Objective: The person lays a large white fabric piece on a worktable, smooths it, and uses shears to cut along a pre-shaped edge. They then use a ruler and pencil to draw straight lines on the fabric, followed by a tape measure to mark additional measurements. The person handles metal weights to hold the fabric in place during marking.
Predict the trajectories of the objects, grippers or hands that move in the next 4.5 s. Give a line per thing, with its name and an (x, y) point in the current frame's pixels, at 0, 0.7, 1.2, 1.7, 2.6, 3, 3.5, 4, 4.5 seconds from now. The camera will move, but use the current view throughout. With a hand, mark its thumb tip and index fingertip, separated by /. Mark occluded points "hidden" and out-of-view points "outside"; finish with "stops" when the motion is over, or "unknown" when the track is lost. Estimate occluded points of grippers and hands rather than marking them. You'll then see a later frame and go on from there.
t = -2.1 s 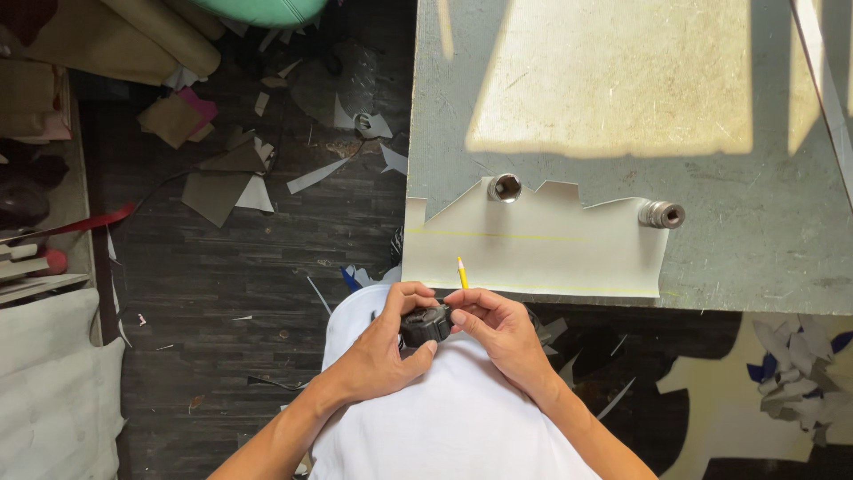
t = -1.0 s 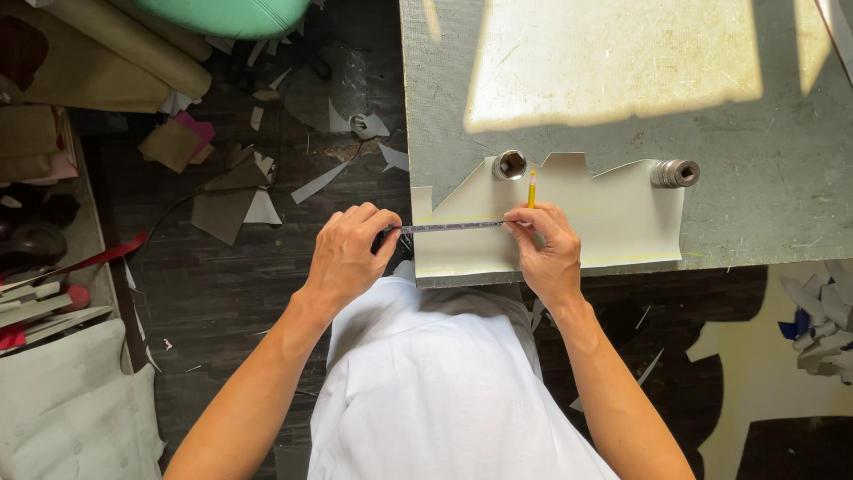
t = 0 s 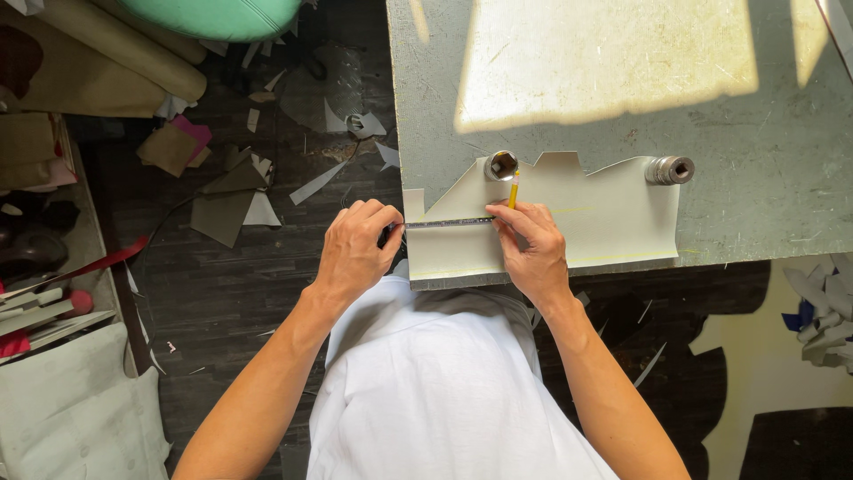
black tape measure: (386, 235) (386, 233) (387, 232) (385, 233) (384, 231) (385, 231) (383, 235) (365, 231) (367, 232)
yellow pencil: (513, 195) (510, 197) (509, 197) (518, 194) (530, 236) (516, 242) (503, 206) (543, 197) (555, 199)
left hand: (399, 228)/(397, 226) (399, 229)/(399, 224) (400, 227)/(399, 222) (398, 227)/(399, 221) (399, 227)/(399, 221) (399, 227)/(399, 220) (399, 230)/(398, 224) (382, 226)/(381, 219) (382, 226)/(380, 221)
right hand: (495, 225)/(487, 208) (493, 223)/(486, 210) (493, 221)/(486, 210) (497, 222)/(492, 206) (510, 259)/(506, 243) (523, 253)/(512, 240) (492, 230)/(488, 207) (528, 218)/(526, 205) (539, 217)/(539, 206)

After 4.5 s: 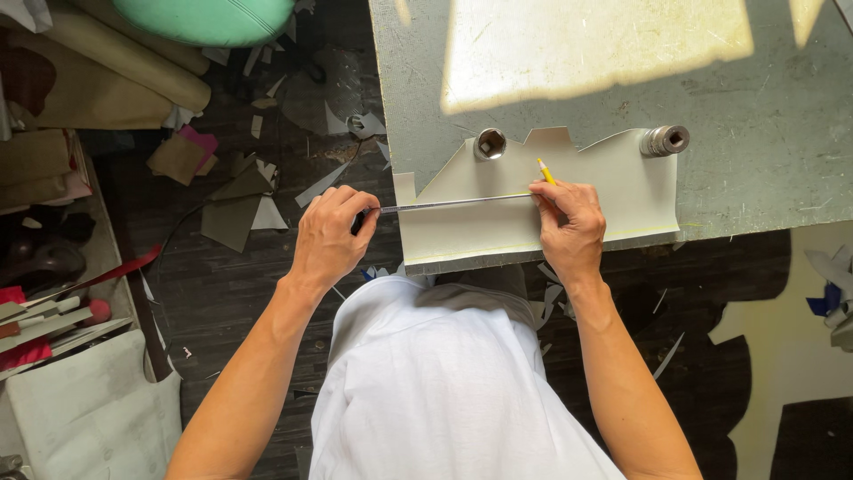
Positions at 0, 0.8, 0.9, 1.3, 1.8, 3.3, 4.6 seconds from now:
black tape measure: (361, 219) (373, 220) stops
yellow pencil: (549, 176) (503, 187) (505, 184) (508, 182) (531, 180) (507, 204) (477, 208)
left hand: (376, 213)/(374, 207) (386, 214)/(386, 209) (389, 214)/(389, 210) stops
right hand: (534, 196)/(533, 184) (492, 204)/(488, 194) (496, 202)/(491, 192) (498, 200)/(495, 192) (516, 206)/(514, 184) (514, 213)/(508, 198) (480, 216)/(474, 206)

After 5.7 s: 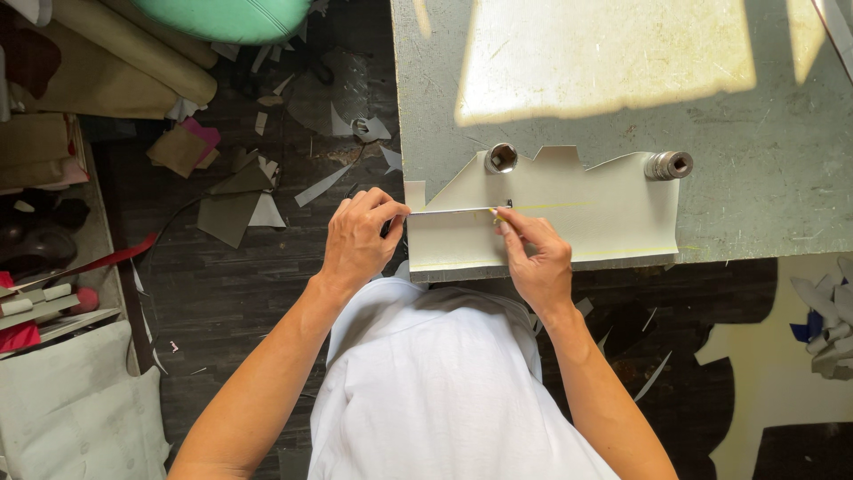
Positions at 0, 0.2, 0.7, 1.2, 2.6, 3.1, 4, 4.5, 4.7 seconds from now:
yellow pencil: (500, 217) (525, 196) (521, 190) (543, 190) (565, 184) (468, 227) (466, 228) (470, 224) (476, 221)
left hand: (401, 220)/(404, 214) (400, 220)/(404, 215) (394, 216)/(397, 205) (384, 215)/(385, 212) (396, 220)/(401, 214) stops
right hand: (504, 228)/(500, 207) (523, 217)/(514, 194) (521, 206)/(514, 195) (539, 205)/(534, 195) (554, 206)/(556, 185) (472, 238)/(467, 215) (472, 234)/(463, 222) (476, 230)/(466, 218) (479, 231)/(470, 212)

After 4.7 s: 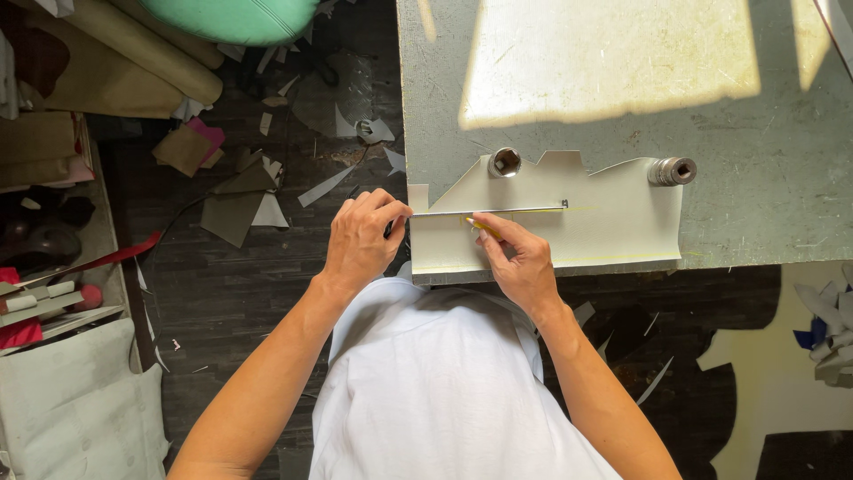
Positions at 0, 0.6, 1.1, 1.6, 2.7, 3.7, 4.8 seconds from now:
yellow pencil: (480, 225) (547, 211) (596, 197) (588, 198) (588, 197) (589, 195) (577, 190)
right hand: (483, 236)/(474, 216) (552, 233)/(541, 211) (582, 222)/(582, 200) (572, 222)/(576, 198) (572, 223)/(575, 199) (571, 221)/(575, 198) (562, 212)/(564, 194)

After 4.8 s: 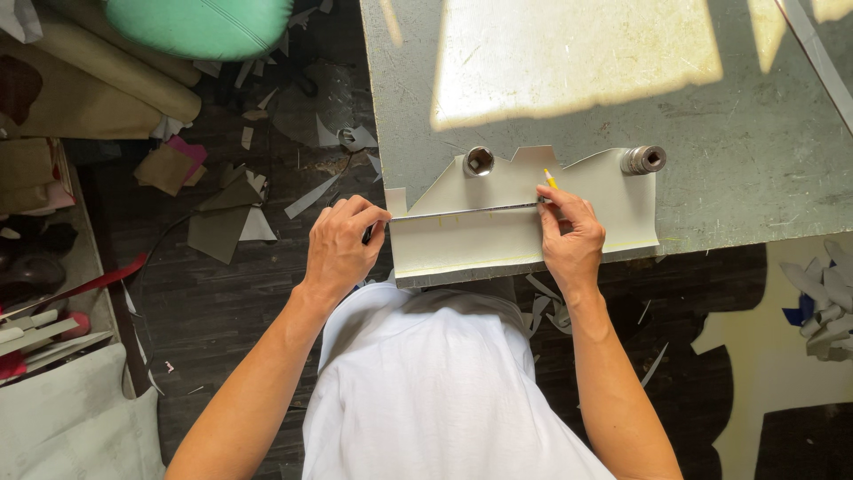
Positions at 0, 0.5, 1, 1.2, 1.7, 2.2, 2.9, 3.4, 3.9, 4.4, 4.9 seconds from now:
yellow pencil: (552, 184) (552, 181) (544, 191) (500, 202) (445, 196) (449, 195) (448, 196) (448, 197) (447, 198) (457, 194) (463, 193)
right hand: (539, 206)/(539, 188) (540, 204)/(541, 186) (530, 213)/(531, 194) (491, 224)/(487, 206) (450, 223)/(433, 204) (452, 225)/(438, 204) (449, 223)/(436, 206) (449, 223)/(436, 205) (446, 224)/(435, 207) (453, 218)/(446, 200) (456, 216)/(452, 199)

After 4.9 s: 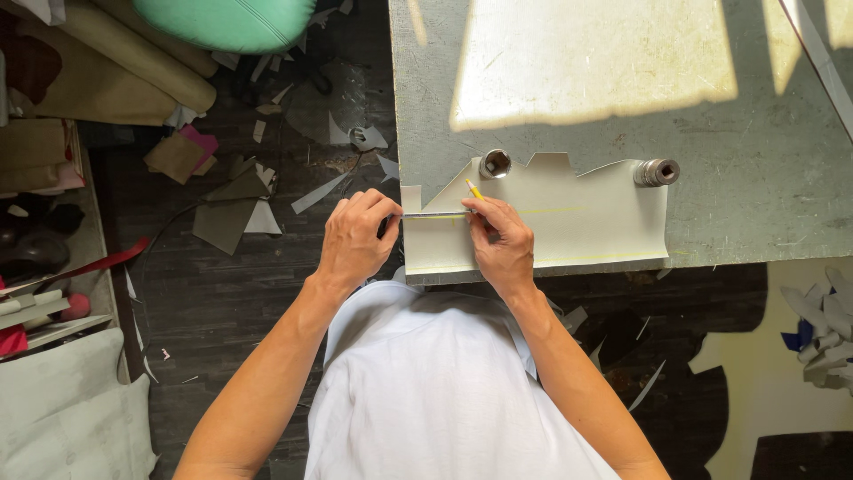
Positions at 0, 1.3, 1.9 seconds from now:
yellow pencil: (477, 195) (459, 233) (457, 236)
right hand: (469, 216)/(466, 200) (465, 247)/(460, 225) (461, 250)/(456, 228)

